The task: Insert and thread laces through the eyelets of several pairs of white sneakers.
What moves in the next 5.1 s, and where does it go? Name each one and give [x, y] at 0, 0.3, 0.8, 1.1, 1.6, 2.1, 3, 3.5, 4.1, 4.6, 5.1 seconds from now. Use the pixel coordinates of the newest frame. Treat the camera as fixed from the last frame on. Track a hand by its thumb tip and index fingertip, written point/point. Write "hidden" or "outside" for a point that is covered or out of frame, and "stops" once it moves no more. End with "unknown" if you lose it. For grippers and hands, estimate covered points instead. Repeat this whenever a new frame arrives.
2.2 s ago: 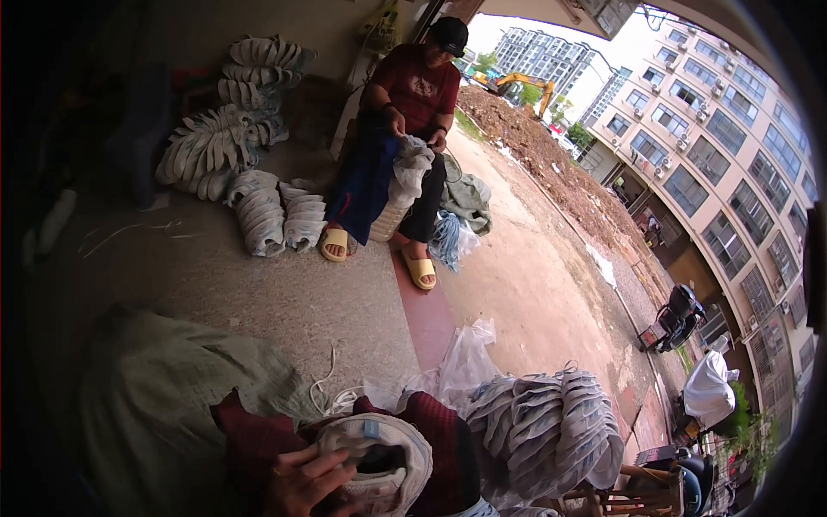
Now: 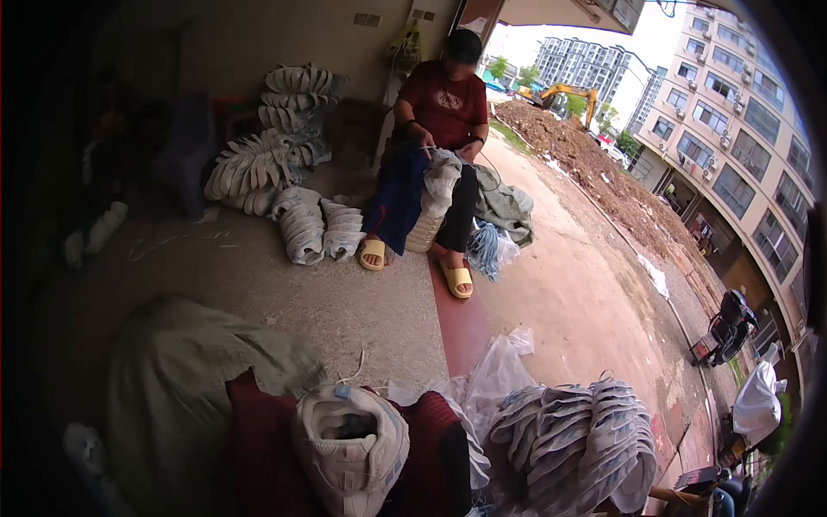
white sneaker upper with blue stripes: [351, 452] [351, 452] [351, 452] [351, 452] [351, 452] [355, 441] [346, 447] [346, 450] [342, 436] [351, 432] [83, 374]
left hand: outside outside outside [201, 495]/[205, 491] [238, 418]/[242, 416] [328, 396]/[320, 356] [306, 397]/[320, 363] [301, 412]/[319, 379] [331, 412]/[309, 375] [328, 359]/[305, 358] [71, 352]/[92, 297]
right hand: [476, 491]/[470, 497] [498, 502]/[490, 507] [528, 466]/[523, 464] [521, 422]/[515, 412] [460, 471]/[456, 471] [379, 423]/[392, 380] [381, 422]/[381, 379] [373, 438]/[364, 427] outside outside [413, 488]/[410, 455]

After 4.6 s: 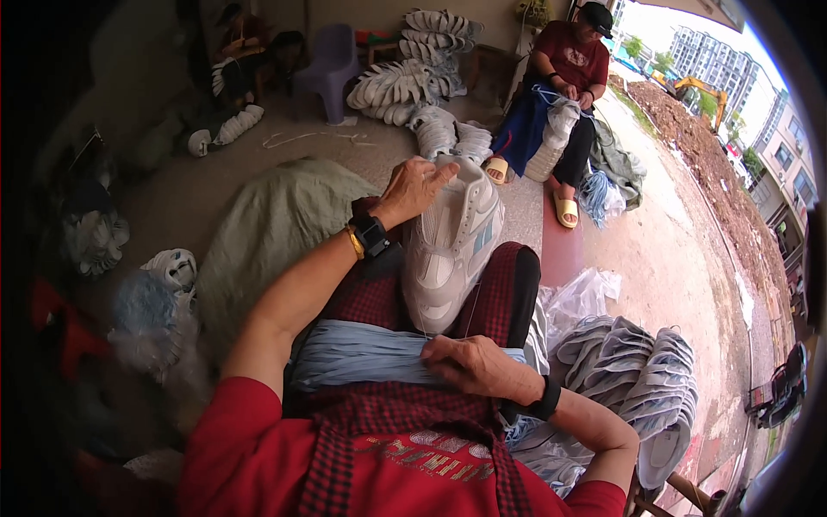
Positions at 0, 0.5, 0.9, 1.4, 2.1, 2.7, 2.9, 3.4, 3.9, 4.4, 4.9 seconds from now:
white sneaker upper with blue stripes: [451, 246] [268, 115] [171, 128] [470, 223] [445, 260] [439, 258] [442, 262] [451, 256] [444, 264] [448, 256] [439, 264]
left hand: [456, 168]/[435, 180] [273, 94]/[303, 77] [233, 101]/[270, 94] [463, 142]/[427, 169] [451, 207]/[427, 205] [447, 201]/[438, 195] [442, 202]/[436, 197] [444, 199]/[428, 198] [440, 210]/[426, 204] [458, 209]/[439, 203] [448, 216]/[436, 205]
right hand: [439, 370]/[432, 354] [485, 301]/[494, 266] [432, 303]/[432, 279] [554, 268]/[546, 278] [465, 233]/[472, 210] [447, 226]/[459, 202] [459, 222]/[462, 205] [520, 265]/[520, 253] [538, 242]/[540, 246] [500, 254]/[503, 237] [505, 271]/[505, 249]

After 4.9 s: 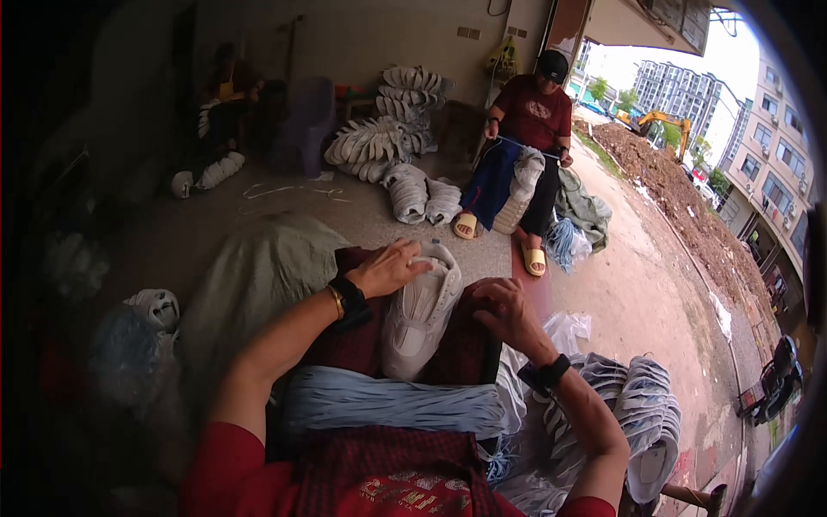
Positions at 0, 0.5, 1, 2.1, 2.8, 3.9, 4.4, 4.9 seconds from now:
light blue shoelace: hidden [423, 382] [476, 358] [470, 357] [427, 354] [436, 313] stops
left hand: [427, 266]/[416, 256] [378, 380]/[379, 376] [468, 356]/[456, 379] [458, 355]/[453, 359] [417, 353]/[414, 357] [423, 314]/[419, 312] stops
right hand: [481, 315]/[479, 294] [471, 390]/[470, 381] [495, 358]/[495, 361] [482, 342]/[470, 356] [436, 357]/[436, 359] [447, 312]/[449, 312] [448, 315]/[448, 310] [441, 312]/[443, 307]

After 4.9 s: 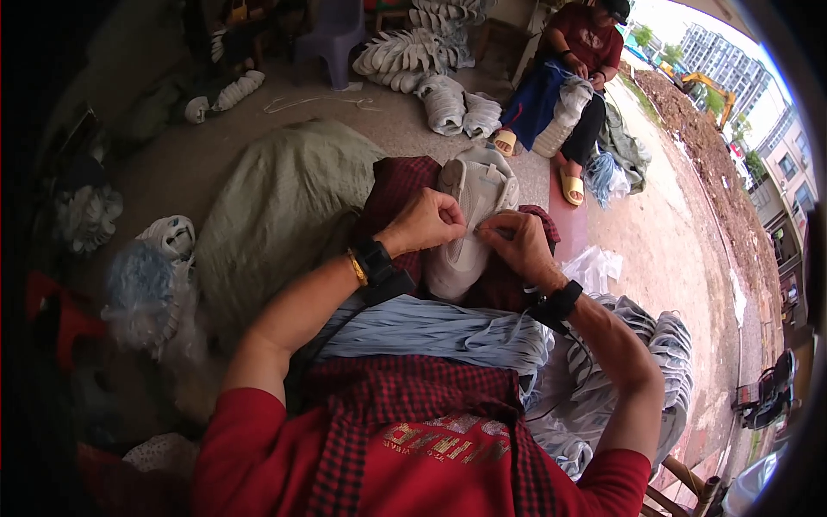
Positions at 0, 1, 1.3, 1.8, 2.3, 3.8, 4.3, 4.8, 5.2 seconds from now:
light blue shoelace: [472, 231] [470, 233] [468, 233] [470, 231] [456, 229] [462, 228] [481, 237] [537, 278] [593, 355]
left hand: [462, 232]/[458, 229] [461, 232]/[458, 226] [459, 232]/[457, 224] [451, 218]/[445, 215] [427, 225]/[419, 219] [416, 224]/[413, 219] [135, 193]/[138, 184] [74, 226]/[67, 207] [47, 239]/[38, 226]
right hand: [484, 235]/[485, 230] [486, 233]/[488, 232] [483, 233]/[479, 236] [494, 233]/[491, 231] [491, 237]/[493, 239] [505, 253]/[507, 240] [688, 317]/[686, 317] [754, 396]/[758, 391] [759, 370]/[766, 358]

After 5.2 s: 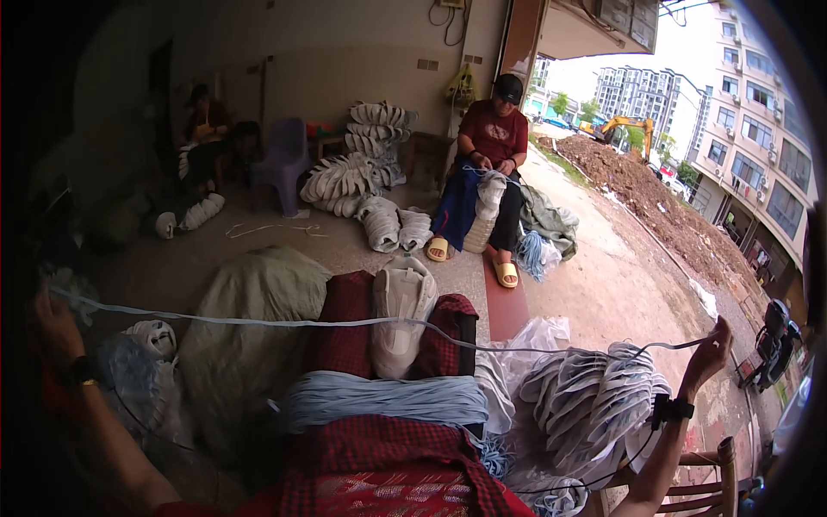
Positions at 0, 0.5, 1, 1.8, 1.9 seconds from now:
left hand: [51, 294]/[45, 277] [361, 281]/[369, 275] [381, 322]/[383, 320] stops
right hand: [720, 330]/[723, 316] [428, 307]/[424, 303] [426, 328]/[429, 325] [419, 325]/[424, 322] [420, 326]/[425, 322]

